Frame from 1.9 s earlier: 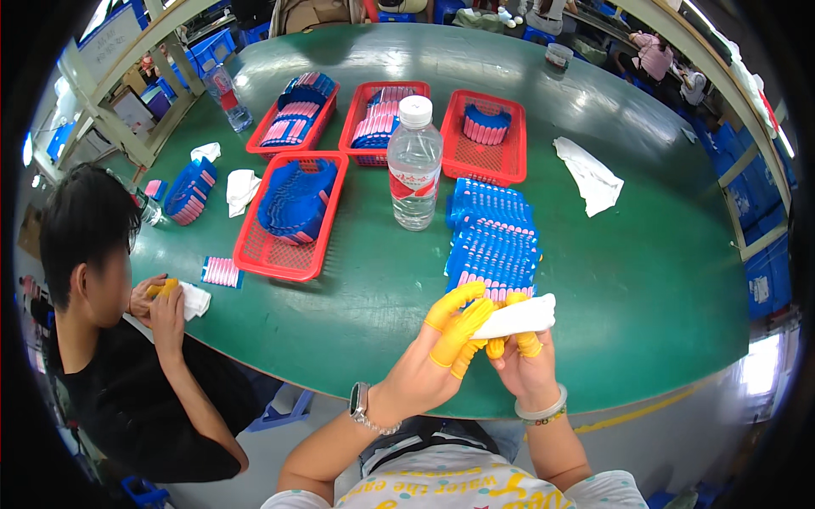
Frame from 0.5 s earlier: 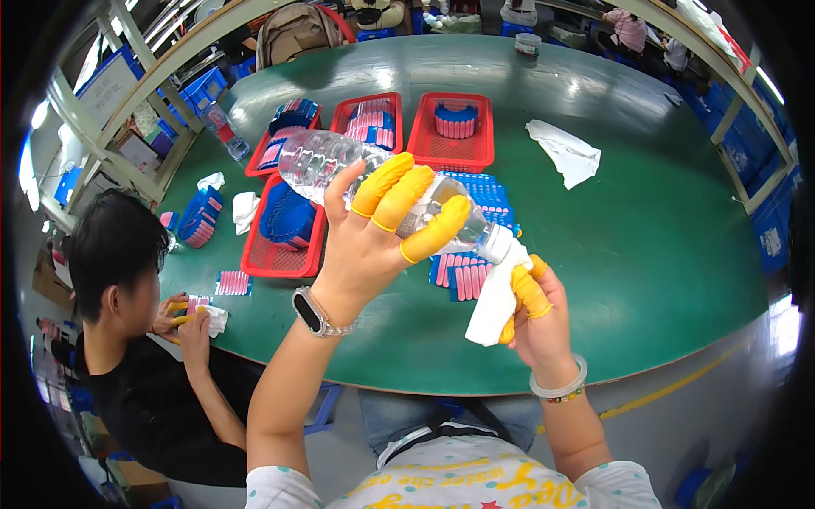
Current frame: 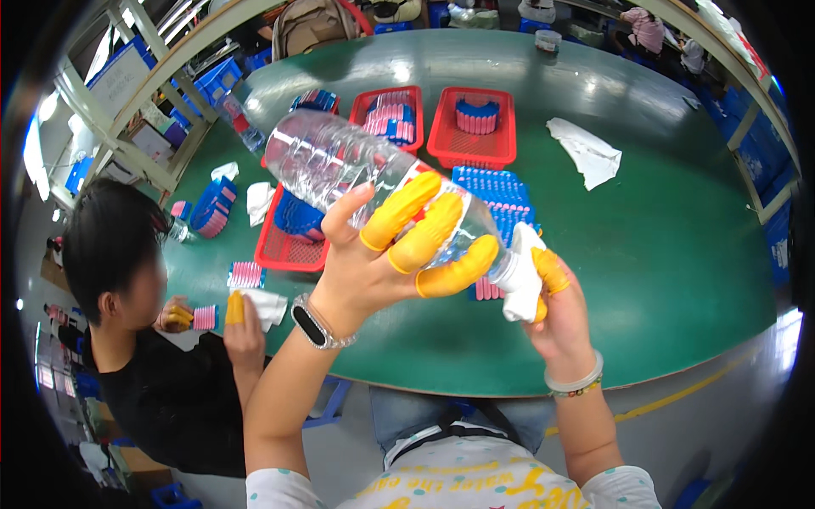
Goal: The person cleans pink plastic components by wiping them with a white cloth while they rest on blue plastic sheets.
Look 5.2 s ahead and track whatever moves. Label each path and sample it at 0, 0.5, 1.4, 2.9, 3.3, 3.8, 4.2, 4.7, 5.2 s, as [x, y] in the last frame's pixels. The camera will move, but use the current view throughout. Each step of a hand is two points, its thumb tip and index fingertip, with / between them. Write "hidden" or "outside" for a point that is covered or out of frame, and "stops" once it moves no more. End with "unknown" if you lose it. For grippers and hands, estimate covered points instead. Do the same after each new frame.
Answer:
clear plastic bottle with red label: [388, 193] [411, 214] [393, 167] stops
folded white cloth: [523, 274] [516, 228] [619, 302] [482, 320] [499, 317] [511, 334] [500, 360] [529, 359] [568, 362]
blue sheet with pink strips: [488, 289] [488, 289] [488, 289] [479, 345] [483, 345] [491, 357] [495, 350] [495, 349] [414, 331]
left hand: [444, 238]/[481, 250] [435, 240]/[449, 195] [465, 256]/[443, 214] [470, 392]/[497, 372] [470, 398]/[491, 374] [473, 397]/[476, 366] [479, 404]/[483, 373] [483, 402]/[495, 375] [430, 383]/[408, 346]
right hand: [539, 248]/[521, 249] [534, 210]/[513, 208] [632, 295]/[628, 292] [479, 329]/[488, 322] [500, 325]/[505, 321] [517, 344]/[519, 339] [511, 363]/[514, 357] [530, 362]/[540, 361] [564, 349]/[575, 354]

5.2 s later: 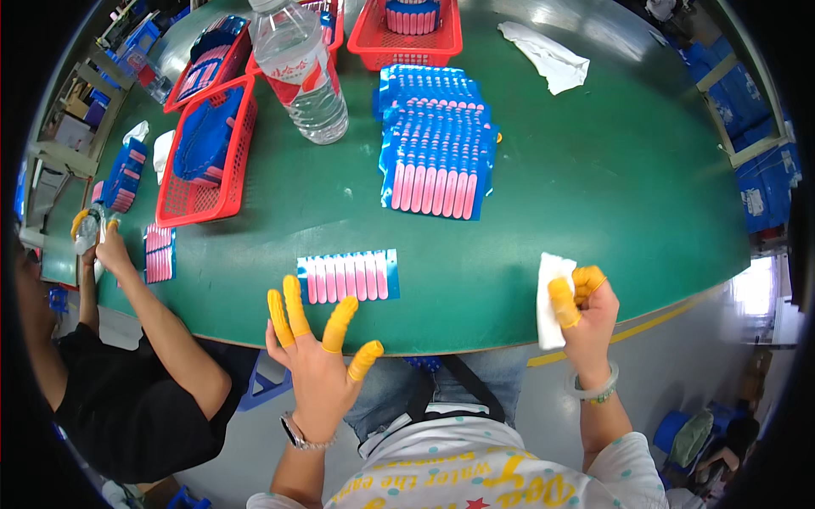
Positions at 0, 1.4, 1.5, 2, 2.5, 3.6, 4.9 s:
folded white cloth: [553, 300] [552, 290] [554, 289] [558, 294] [540, 285] [461, 269] [499, 323]
blue sheet with pink strips: [434, 191] [434, 191] [434, 191] [434, 191] [434, 191] [479, 305] [469, 300]
stack of blue sheets with pink strips: [437, 134] [457, 139] [460, 140] [485, 158] stops
left hand: [380, 342]/[345, 297] [455, 83]/[397, 67] [467, 90]/[408, 70] [492, 225]/[468, 161] [485, 326]/[454, 271] [465, 356]/[492, 334] [463, 367]/[468, 332]
right hand: [547, 284]/[560, 290] [555, 276]/[562, 281] [558, 274]/[565, 279] [561, 277]/[568, 281] [541, 268]/[548, 263] [464, 274]/[471, 266] [506, 335]/[508, 321]

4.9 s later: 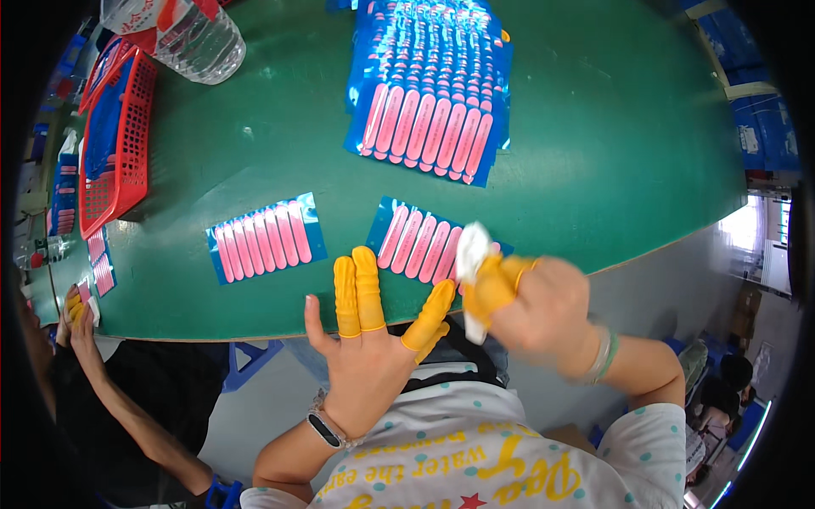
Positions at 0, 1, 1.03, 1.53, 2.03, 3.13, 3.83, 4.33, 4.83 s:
folded white cloth: [472, 277] [585, 225] [585, 224] [559, 228] [474, 238] [395, 252] [425, 227] [483, 235] [481, 264]
blue sheet with pink strips: [430, 247] [365, 265] [326, 266] [249, 251] stops
blue sheet with pink strips: [427, 131] [427, 131] [427, 131] [427, 131] [423, 246] [417, 263] [422, 247] [431, 248] [423, 242]
left hand: [436, 329]/[435, 288] [406, 336]/[359, 286] [387, 338]/[328, 287] [446, 279]/[398, 201] [444, 344]/[444, 289] [403, 323]/[456, 283] [413, 320]/[455, 286] [418, 325]/[415, 275] [407, 321]/[421, 277]
right hand: [482, 292]/[484, 275] [588, 208]/[600, 200] [588, 208]/[600, 200] [565, 213]/[581, 208] [474, 223]/[483, 197] [411, 259]/[408, 240] [436, 243]/[443, 232] [489, 240]/[495, 225] [479, 263]/[507, 254]

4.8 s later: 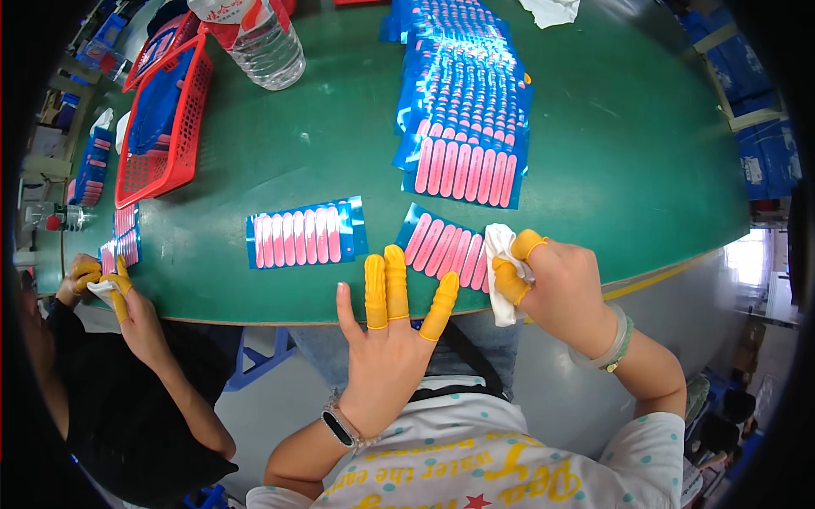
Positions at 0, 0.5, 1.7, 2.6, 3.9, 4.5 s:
folded white cloth: [499, 272] [485, 322] [449, 226] [472, 217] [520, 247] [562, 275]
blue sheet with pink strips: [450, 251] [457, 253] [301, 227] stops
blue sheet with pink strips: [465, 172] [465, 172] [471, 257] [471, 249] [469, 248] [348, 251]
left hand: [427, 324]/[445, 282] [449, 329]/[448, 277] [462, 314]/[480, 281] [454, 317]/[489, 292] [443, 311]/[475, 279] [402, 332]/[344, 277]
right hand: [497, 271]/[522, 265] [480, 322]/[500, 306] [454, 228]/[458, 202] [475, 243]/[478, 232] [519, 266]/[533, 256] [564, 261]/[577, 265]

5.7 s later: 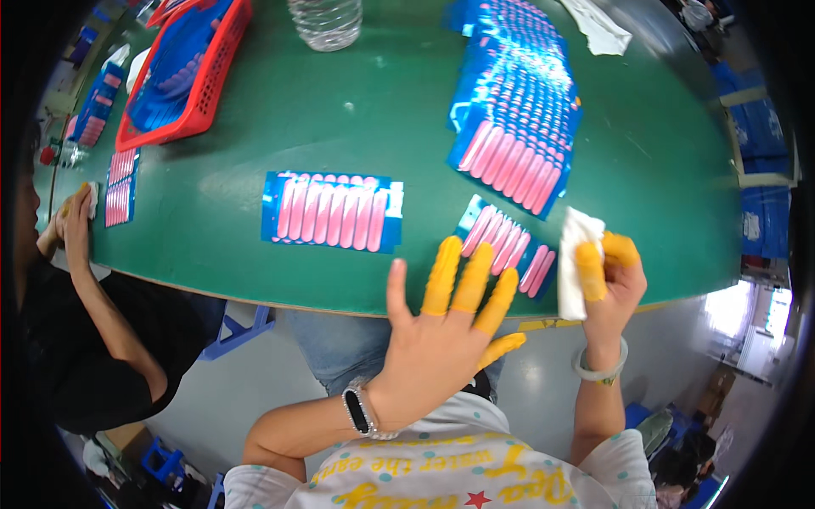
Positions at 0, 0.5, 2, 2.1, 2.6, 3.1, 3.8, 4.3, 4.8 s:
folded white cloth: [574, 261] [490, 218] [527, 206] [503, 254] [527, 272] [532, 276] [564, 299] [596, 251] [511, 235]
blue sheet with pink strips and a gap: [507, 248] [504, 257] [505, 250] [495, 243] [498, 249] [501, 249] [442, 253] [324, 209] [324, 209]
blue sheet with pink strips: [511, 168] [511, 168] [511, 168] [511, 168] [511, 168] [511, 168] [511, 168] [511, 168] [487, 244]
left hand: [510, 339]/[511, 283] [485, 318]/[510, 286] [482, 319]/[485, 270] [479, 318]/[483, 268] [472, 318]/[497, 279] [465, 310]/[508, 278] [472, 331]/[449, 276] [498, 288]/[478, 214] [490, 334]/[497, 282]
right hand: [579, 248]/[588, 242] [494, 240]/[504, 230] [530, 232]/[535, 223] [514, 273]/[527, 269] [535, 293]/[539, 280] [531, 292]/[539, 290] [556, 291]/[572, 291] [605, 240]/[610, 239] [513, 225]/[520, 195]

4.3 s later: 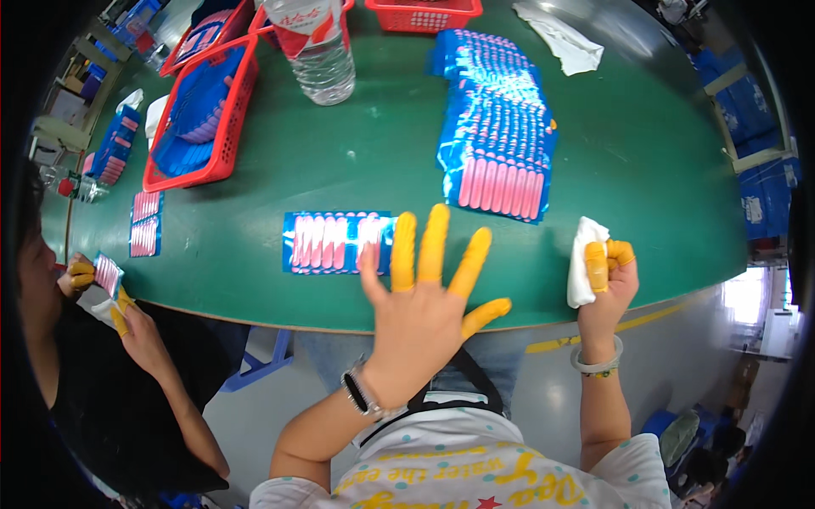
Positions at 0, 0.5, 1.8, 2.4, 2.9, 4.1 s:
folded white cloth: [585, 261] [500, 254] [482, 228] [511, 247] [525, 275] [527, 320]
blue sheet with pink strips: [500, 187] [483, 265] [493, 270] [489, 268] [485, 275] [493, 270]
left hand: [495, 303]/[471, 239] [493, 347]/[495, 299] [471, 332]/[486, 301] [475, 332]/[467, 290] [459, 329]/[480, 299] [459, 321]/[492, 292]
right hand: [591, 249]/[596, 248] [501, 245]/[504, 218] [489, 243]/[497, 232] [514, 256]/[520, 243] [526, 286]/[539, 271] [523, 314]/[543, 308]

